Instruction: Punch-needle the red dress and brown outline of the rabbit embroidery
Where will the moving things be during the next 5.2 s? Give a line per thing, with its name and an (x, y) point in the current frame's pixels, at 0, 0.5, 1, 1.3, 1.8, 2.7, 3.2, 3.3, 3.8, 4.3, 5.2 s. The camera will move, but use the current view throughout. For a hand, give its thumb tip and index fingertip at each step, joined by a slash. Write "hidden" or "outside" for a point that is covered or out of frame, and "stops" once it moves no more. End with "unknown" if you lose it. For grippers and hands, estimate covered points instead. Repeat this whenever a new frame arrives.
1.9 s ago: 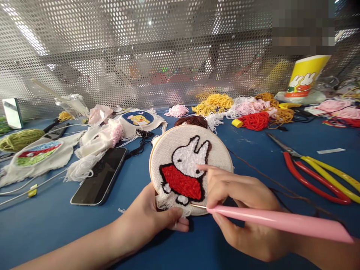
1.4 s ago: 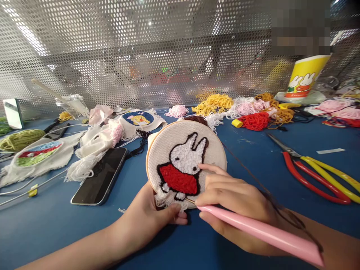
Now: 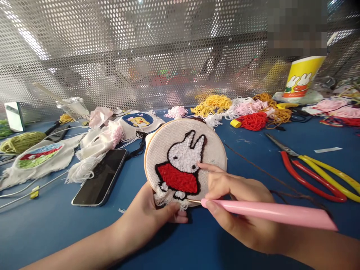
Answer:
pink punch needle: (264, 211) (258, 209) (239, 239) (231, 239) (216, 241) (254, 208) (262, 208) (264, 213) (256, 235) (238, 236) (235, 236)
left hand: (188, 203)/(180, 185) (188, 203)/(179, 184) (188, 202)/(181, 185) (185, 201)/(181, 185) (182, 207)/(186, 188) (183, 201)/(177, 186) stops
right hand: (206, 203)/(212, 209) (204, 204)/(209, 210) (195, 209)/(203, 222) (195, 206)/(197, 219) (189, 210)/(190, 217) (200, 211)/(205, 207) (204, 202)/(207, 205) (204, 201)/(208, 206) (209, 202)/(207, 215) (206, 204)/(197, 219) (192, 208)/(200, 217)

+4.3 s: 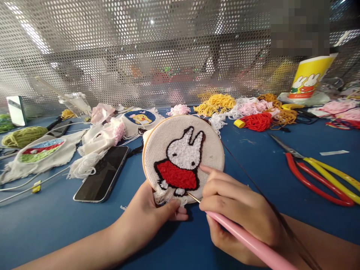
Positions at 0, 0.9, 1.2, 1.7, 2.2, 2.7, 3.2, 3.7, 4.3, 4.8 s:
embroidery hoop with rabbit design: (183, 158) (185, 156) (184, 157) (185, 157) (184, 158) (186, 160) (186, 160) (189, 160) (195, 150) (193, 156)
pink punch needle: (245, 238) (240, 238) (238, 234) (259, 238) (279, 231) (276, 231) (240, 238) (234, 218) (239, 215) (234, 214)
left hand: (188, 201)/(181, 186) (189, 200)/(184, 188) (191, 206)/(187, 194) (191, 206)/(185, 192) (188, 201)/(180, 187) (189, 204)/(184, 190) (191, 204)/(182, 188) (194, 210)/(189, 195) (190, 197)/(187, 181) (192, 195)/(196, 190)
right hand: (210, 204)/(202, 218) (196, 207)/(204, 217) (202, 197)/(195, 211) (201, 211)/(203, 213) (217, 201)/(220, 210) (213, 199)/(216, 210) (203, 200)/(205, 215) (191, 209)/(195, 203) (196, 193)/(199, 194) (194, 201)/(195, 199)

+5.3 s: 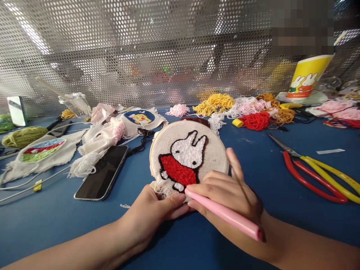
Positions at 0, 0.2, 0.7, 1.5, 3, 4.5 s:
embroidery hoop with rabbit design: (190, 160) (191, 160) (191, 166) (193, 169) (172, 161) (170, 177)
pink punch needle: (223, 212) (227, 218) (245, 227) (258, 188) (220, 173) (211, 201)
left hand: (189, 195)/(194, 185) (191, 198)/(196, 188) (192, 198)/(194, 188) (192, 202)/(194, 190) (172, 189)/(175, 178) (170, 160)/(168, 156)
right hand: (194, 201)/(188, 195) (195, 196)/(186, 197) (196, 210)/(193, 206) (201, 196)/(210, 200) (214, 186)/(213, 124) (214, 131)/(214, 128)

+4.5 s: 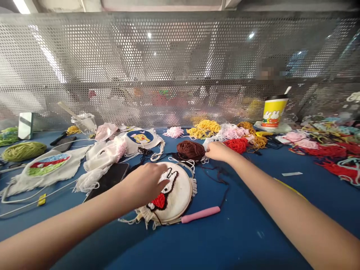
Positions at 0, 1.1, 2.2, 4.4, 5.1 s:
pink punch needle: (198, 215) (198, 215) (198, 215) (195, 208) (186, 175)
brown yarn ball: (191, 150) hidden hidden (171, 140) (171, 140)
right hand: (203, 153)/(204, 151) (191, 139)/(187, 136) (233, 112)/(235, 123) (209, 206)/(204, 197) (199, 169)/(204, 170)

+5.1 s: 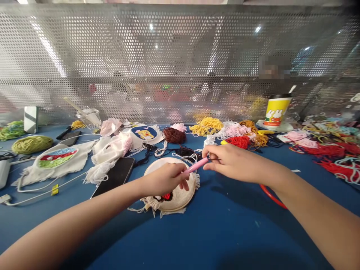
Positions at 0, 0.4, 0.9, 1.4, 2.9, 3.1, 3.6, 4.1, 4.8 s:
embroidery hoop with rabbit design: (170, 187) (170, 187) (170, 187) (170, 187) (182, 183) stops
pink punch needle: (192, 169) (185, 172) (182, 173) (183, 179) (214, 212) (216, 215) (222, 223) (224, 224) (221, 221)
left hand: (191, 174)/(190, 184) (183, 180)/(182, 187) (182, 182)/(179, 187) (179, 187)/(177, 186) (172, 209)/(164, 171) (171, 212)/(164, 174) (172, 211)/(165, 175) (172, 210)/(166, 177) (172, 210)/(163, 174)
right hand: (204, 164)/(209, 165) (207, 150)/(213, 157) (208, 147)/(211, 147) (172, 181)/(173, 188) (189, 212)/(184, 213) (190, 214)/(186, 213) (195, 220)/(192, 218) (195, 218)/(190, 218) (188, 209)/(186, 212)

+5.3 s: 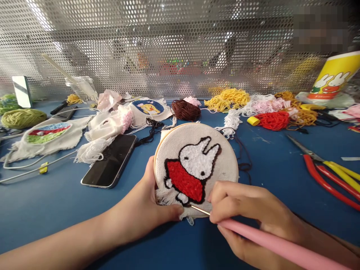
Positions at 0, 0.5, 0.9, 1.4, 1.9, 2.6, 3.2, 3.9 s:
pink punch needle: (273, 242) (272, 242) (247, 243) (232, 245) (226, 245) (278, 231) (282, 215) (249, 247)
left hand: (185, 208)/(171, 156) (184, 207)/(172, 156) (186, 208)/(172, 157) (184, 206)/(174, 157) (186, 208)/(176, 162) (185, 206)/(178, 162) (185, 206)/(177, 163) (186, 205)/(178, 158)
right hand: (223, 219)/(214, 227) (223, 216)/(217, 221) (219, 220)/(213, 231) (216, 217)/(211, 227) (205, 214)/(203, 235) (209, 219)/(209, 219) (219, 207)/(219, 213) (216, 216)/(213, 231)

